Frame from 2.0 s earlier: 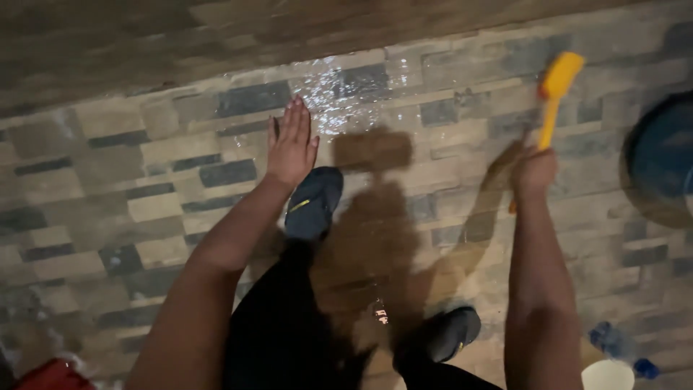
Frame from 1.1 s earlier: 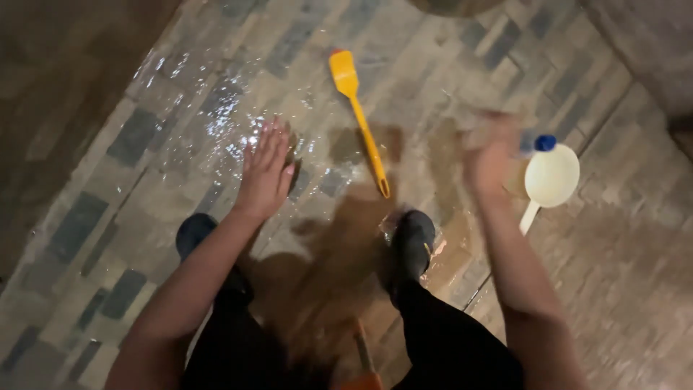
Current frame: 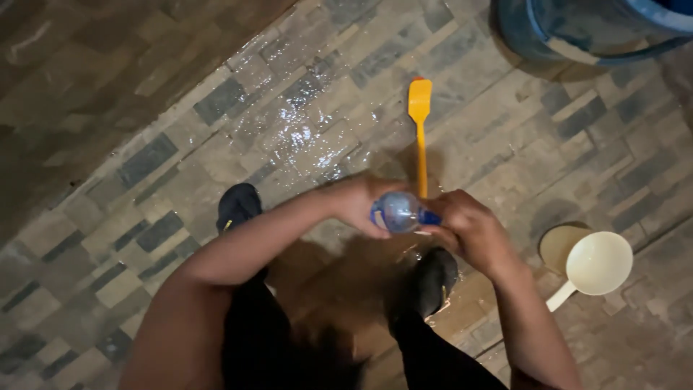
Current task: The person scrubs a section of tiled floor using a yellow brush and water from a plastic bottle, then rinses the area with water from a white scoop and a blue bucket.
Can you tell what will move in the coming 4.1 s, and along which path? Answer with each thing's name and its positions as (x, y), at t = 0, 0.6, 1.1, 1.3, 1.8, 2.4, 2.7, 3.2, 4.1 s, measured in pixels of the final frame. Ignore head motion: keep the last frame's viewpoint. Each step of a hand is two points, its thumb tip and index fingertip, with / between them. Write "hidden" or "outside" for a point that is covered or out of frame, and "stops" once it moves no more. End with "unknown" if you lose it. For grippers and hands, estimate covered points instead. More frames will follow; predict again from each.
yellow scrub brush: (420, 135) (420, 135) (420, 135) (420, 135) (420, 135) (420, 135) (410, 144) (462, 100) (463, 114)
clear plastic bottle: (394, 211) (302, 153) (291, 146) (297, 137) (300, 125) (312, 178) (302, 140) (269, 105) (251, 96)
blue bottle cap: (430, 218) (370, 159) (367, 152) (372, 137) (372, 78) (339, 167) (305, 120) (253, 95) (232, 86)
left hand: (383, 238)/(411, 201) (313, 177)/(330, 135) (305, 166)/(321, 131) (309, 160)/(324, 117) (314, 151)/(307, 100) (314, 205)/(336, 160) (319, 165)/(302, 117) (296, 118)/(263, 84) (274, 108)/(228, 69)
right hand: (424, 228)/(428, 210) (374, 175)/(370, 148) (367, 169)/(363, 141) (370, 151)/(374, 126) (379, 101)/(371, 76) (347, 179)/(340, 159) (402, 175)/(421, 163) (471, 129)/(466, 140) (450, 164)/(451, 171)

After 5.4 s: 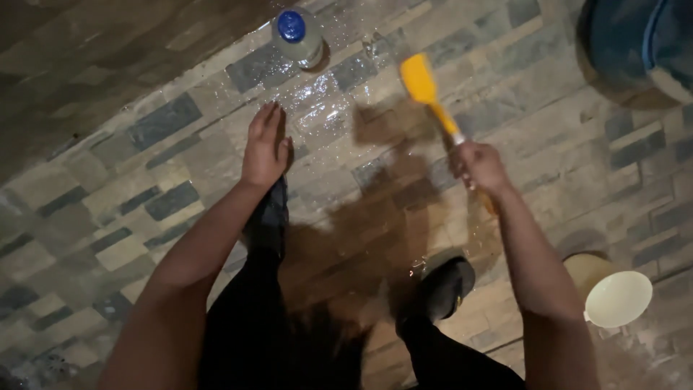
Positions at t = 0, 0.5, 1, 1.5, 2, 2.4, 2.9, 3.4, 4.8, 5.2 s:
yellow scrub brush: (446, 121) (534, 102) (536, 77) (453, 110) (442, 141) (427, 107) (486, 101) (486, 81) (355, 146) (374, 120)
left hand: (285, 141)/(280, 109) (289, 143)/(287, 114) (298, 147)/(308, 118) (358, 159)/(360, 125) (355, 163)/(360, 128) (350, 155)/(347, 123) (345, 153)/(338, 120) (333, 152)/(328, 119) (309, 147)/(302, 114) (310, 147)/(302, 113)
right hand: (467, 144)/(462, 158) (527, 126)/(522, 138) (475, 124)/(476, 125) (457, 145)/(460, 155) (460, 152)/(473, 158) (449, 122)/(456, 130) (482, 126)/(491, 131) (468, 121)/(474, 128) (382, 150)/(408, 140) (400, 138)/(415, 137)

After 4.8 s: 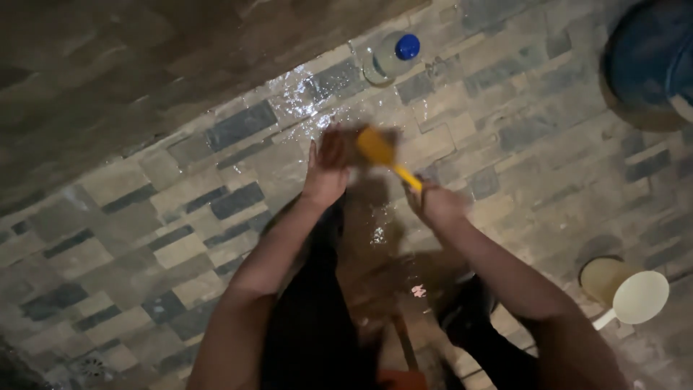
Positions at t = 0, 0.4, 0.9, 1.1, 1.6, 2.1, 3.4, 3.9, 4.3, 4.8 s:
yellow scrub brush: (405, 174) (420, 151) (507, 120) (506, 131) (485, 94) (502, 63) (483, 66) (523, 107) (466, 189) (482, 101)
clear plastic bottle: (388, 58) (388, 58) (388, 58) (388, 58) (388, 58) (388, 58) (308, 80) (302, 70) (307, 59) (307, 59)
blue bottle cap: (407, 47) (407, 47) (407, 47) (407, 47) (407, 47) (407, 47) (310, 73) (302, 54) (299, 35) (299, 35)
left hand: (345, 170)/(343, 139) (347, 170)/(343, 137) (368, 167)/(370, 131) (382, 150)/(387, 121) (390, 151)/(394, 122) (393, 105)/(365, 63) (335, 83)/(296, 58) (328, 83)/(275, 47) (293, 130)/(264, 92) outside
right hand: (416, 177)/(438, 169) (431, 166)/(443, 167) (504, 136)/(509, 141) (519, 164)/(520, 167) (508, 110)/(512, 122) (514, 86)/(522, 97) (468, 103)/(475, 112) (494, 133)/(501, 139) (452, 205)/(458, 210) (484, 95)/(467, 113)

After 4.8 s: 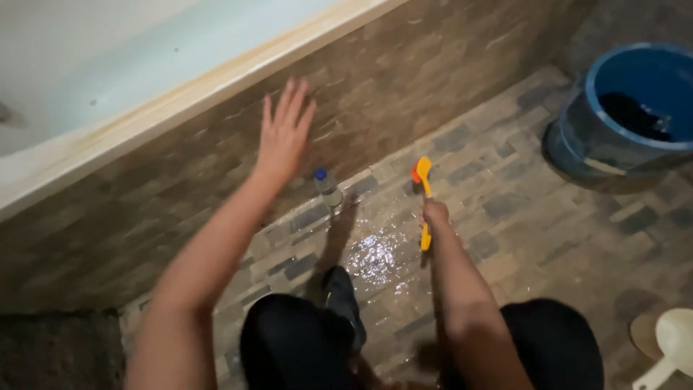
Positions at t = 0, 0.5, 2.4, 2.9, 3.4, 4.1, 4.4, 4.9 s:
yellow scrub brush: (427, 196) (353, 198) (471, 203) (445, 231) (434, 233) (447, 221) (428, 243) (433, 254)
clear plastic bottle: (328, 190) (328, 190) (328, 190) (328, 190) (343, 193) (363, 198) (354, 212) (358, 239)
blue bottle cap: (321, 173) (321, 173) (321, 173) (321, 173) (338, 179) (361, 186) (347, 204) (353, 227)
left hand: (295, 132)/(310, 100) (326, 45)/outside unknown
right hand: (426, 193)/(419, 204) (358, 208)/(357, 214) (457, 225)/(464, 230) (474, 227)/(478, 236) (459, 245)/(460, 250) (463, 237)/(470, 239) (451, 253)/(456, 252) (456, 260)/(462, 261)

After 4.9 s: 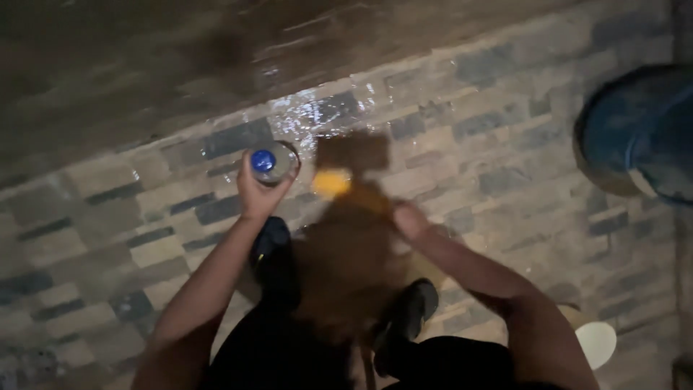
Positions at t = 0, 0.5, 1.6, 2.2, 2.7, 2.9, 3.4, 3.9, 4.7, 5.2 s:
yellow scrub brush: (368, 200) (402, 213) (478, 194) stops
clear plastic bottle: (274, 164) (278, 163) (365, 191) (391, 217) (385, 217) (385, 218) (364, 215) (316, 166) (89, 312) outside
blue bottle cap: (262, 161) (267, 163) (352, 192) (384, 219) (382, 221) (383, 222) (365, 219) (284, 123) (51, 297) outside
white plastic water scoop: (594, 343) (594, 343) (594, 343) (614, 297) (597, 215) (604, 196) (546, 160) outside stops
left hand: (292, 173)/(260, 150) (299, 173)/(275, 148) (364, 207)/(362, 173) (387, 234)/(387, 199) (385, 235)/(381, 198) (385, 235)/(381, 199) (367, 230)/(361, 193) (326, 177)/(311, 134) (171, 266)/(110, 237) (177, 340)/(127, 342)
right hand: (394, 203)/(400, 202) (423, 228)/(431, 230) (525, 247)/(544, 243) (563, 295)/(558, 297) (538, 251)/(545, 253) (545, 243)/(553, 245) (510, 196)/(510, 200) (411, 206)/(429, 175) (186, 205)/(172, 180) (128, 388)/(105, 382)

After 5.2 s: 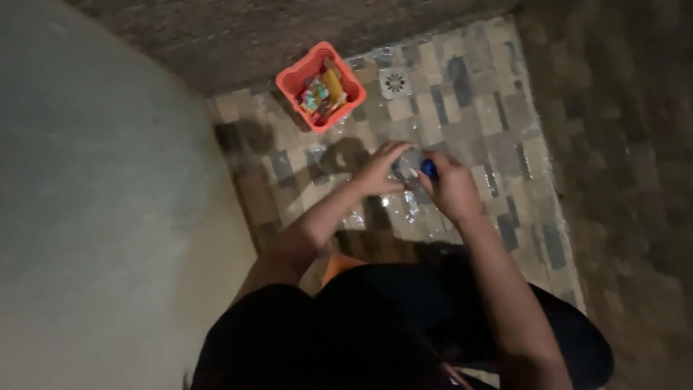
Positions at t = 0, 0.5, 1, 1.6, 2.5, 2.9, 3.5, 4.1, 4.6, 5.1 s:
clear plastic bottle: (409, 168) (355, 149) (342, 137) (320, 152) hidden hidden hidden hidden hidden hidden
blue bottle cap: (429, 168) (386, 161) (373, 150) (328, 151) hidden hidden hidden hidden hidden hidden
colorful sachet packets: (315, 97) (315, 97) (279, 123) (345, 247) outside outside outside outside outside outside
left hand: (405, 188)/(410, 143) (293, 134)/(288, 128) (291, 122)/(288, 120) (347, 201)/(349, 191) outside outside outside outside outside outside
right hand: (419, 174)/(429, 154) (383, 166)/(394, 149) (368, 151)/(380, 136) (365, 215)/(369, 164) outside outside outside outside outside outside

